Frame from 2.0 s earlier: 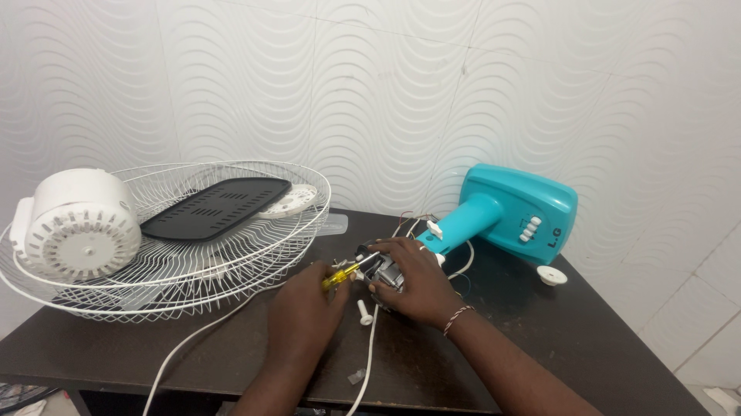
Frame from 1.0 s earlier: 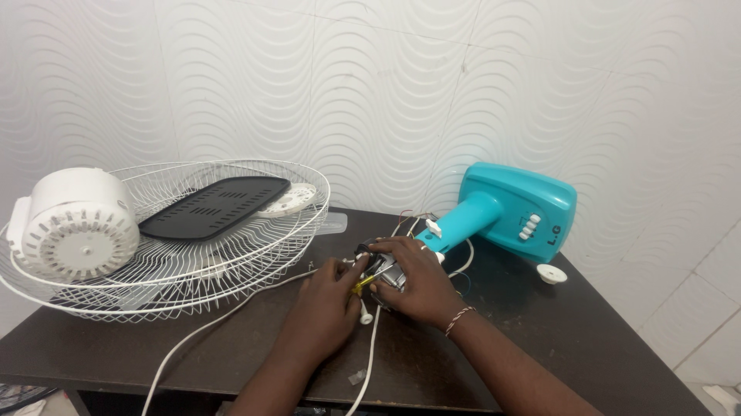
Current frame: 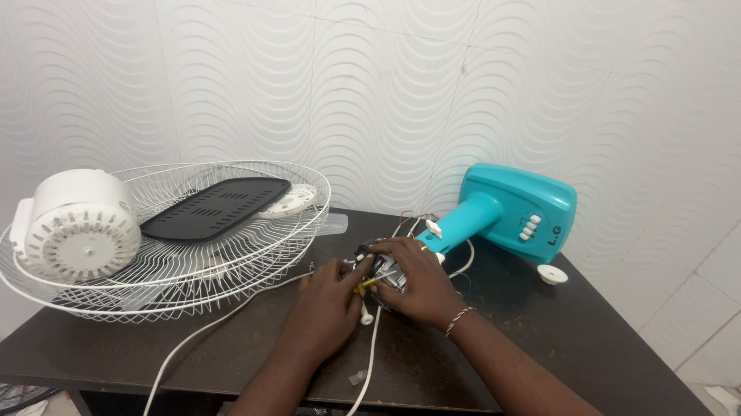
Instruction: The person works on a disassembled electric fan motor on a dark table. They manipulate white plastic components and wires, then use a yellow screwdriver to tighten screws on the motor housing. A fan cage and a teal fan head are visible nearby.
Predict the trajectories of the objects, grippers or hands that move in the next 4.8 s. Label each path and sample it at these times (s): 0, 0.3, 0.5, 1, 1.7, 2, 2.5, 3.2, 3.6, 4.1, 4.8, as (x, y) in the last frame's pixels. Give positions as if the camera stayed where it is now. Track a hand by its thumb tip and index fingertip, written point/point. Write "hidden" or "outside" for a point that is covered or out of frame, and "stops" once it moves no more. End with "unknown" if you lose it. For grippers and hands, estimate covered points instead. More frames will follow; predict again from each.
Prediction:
yellow screwdriver: (367, 283) (349, 268) (346, 270) (349, 272) (349, 270) (349, 270) (349, 272) (345, 273) (344, 271) (340, 274) (338, 279)
left hand: (360, 294)/(369, 257) (350, 280)/(344, 254) (346, 283)/(332, 273) (347, 283)/(345, 262) (345, 282)/(342, 264) (345, 281)/(342, 264) (347, 283)/(343, 267) (344, 287)/(343, 267) (342, 276)/(336, 269) (347, 275)/(332, 265) (349, 274)/(333, 268)

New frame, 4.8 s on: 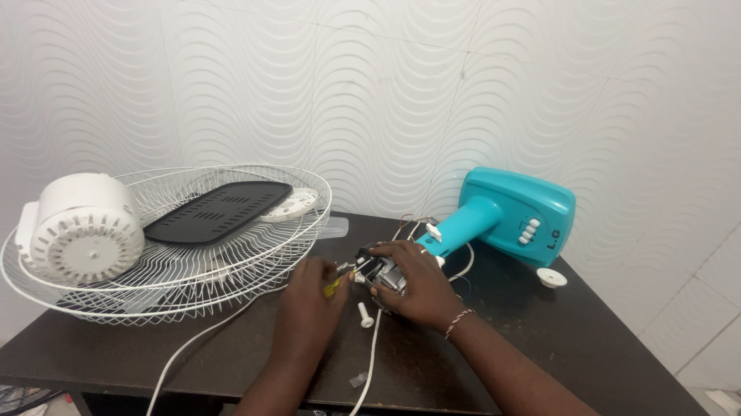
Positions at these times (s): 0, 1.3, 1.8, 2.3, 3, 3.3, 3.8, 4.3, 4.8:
yellow screwdriver: (338, 282) (324, 279) (321, 291) hidden hidden hidden (326, 294) (335, 302) (328, 304)
left hand: (349, 276)/(333, 271) (326, 289)/(310, 275) (329, 295)/(316, 287) (336, 291)/(326, 273) (340, 294)/(335, 281) (340, 293)/(334, 282) (335, 289)/(328, 280) (341, 299)/(338, 290) (291, 275)/(281, 248)
right hand: (375, 294)/(373, 252) (373, 293)/(373, 251) (374, 294)/(372, 251) (378, 299)/(374, 259) (408, 316)/(397, 269) (428, 299)/(417, 267) (502, 277)/(472, 290) (495, 276)/(461, 306) (487, 277)/(463, 306)

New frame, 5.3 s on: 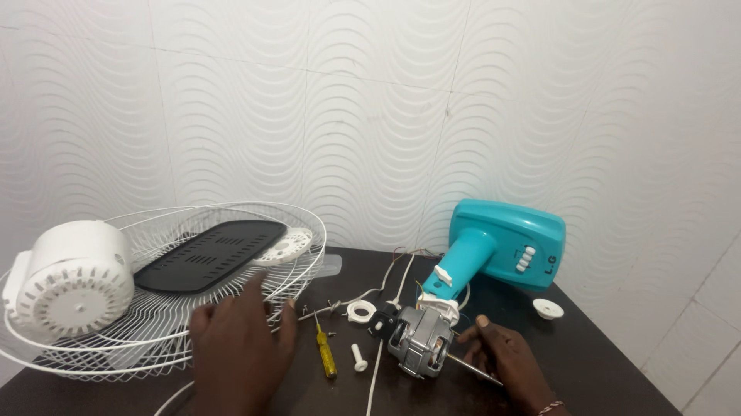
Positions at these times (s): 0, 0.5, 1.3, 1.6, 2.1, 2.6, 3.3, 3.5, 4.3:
round white slotted motor plate: (284, 245) (284, 245) (295, 238) (312, 227) (407, 282) (468, 338) (487, 299) (488, 304) (493, 310)
left hand: (289, 305)/(263, 279) (343, 267)/(298, 271) (333, 258)/(296, 274) (313, 249)/(324, 242) (398, 323)/(406, 313) (454, 380)/(455, 373) (436, 401)/(444, 348) (429, 383)/(442, 345) (416, 376)/(423, 332)
right hand: (481, 317)/(462, 344) (483, 315)/(464, 343) (476, 319)/(462, 345) (476, 319)/(463, 344) (472, 322)/(465, 317) (463, 352)/(466, 301) (489, 320)/(482, 327) (491, 321)/(485, 323) (512, 316)/(506, 309)

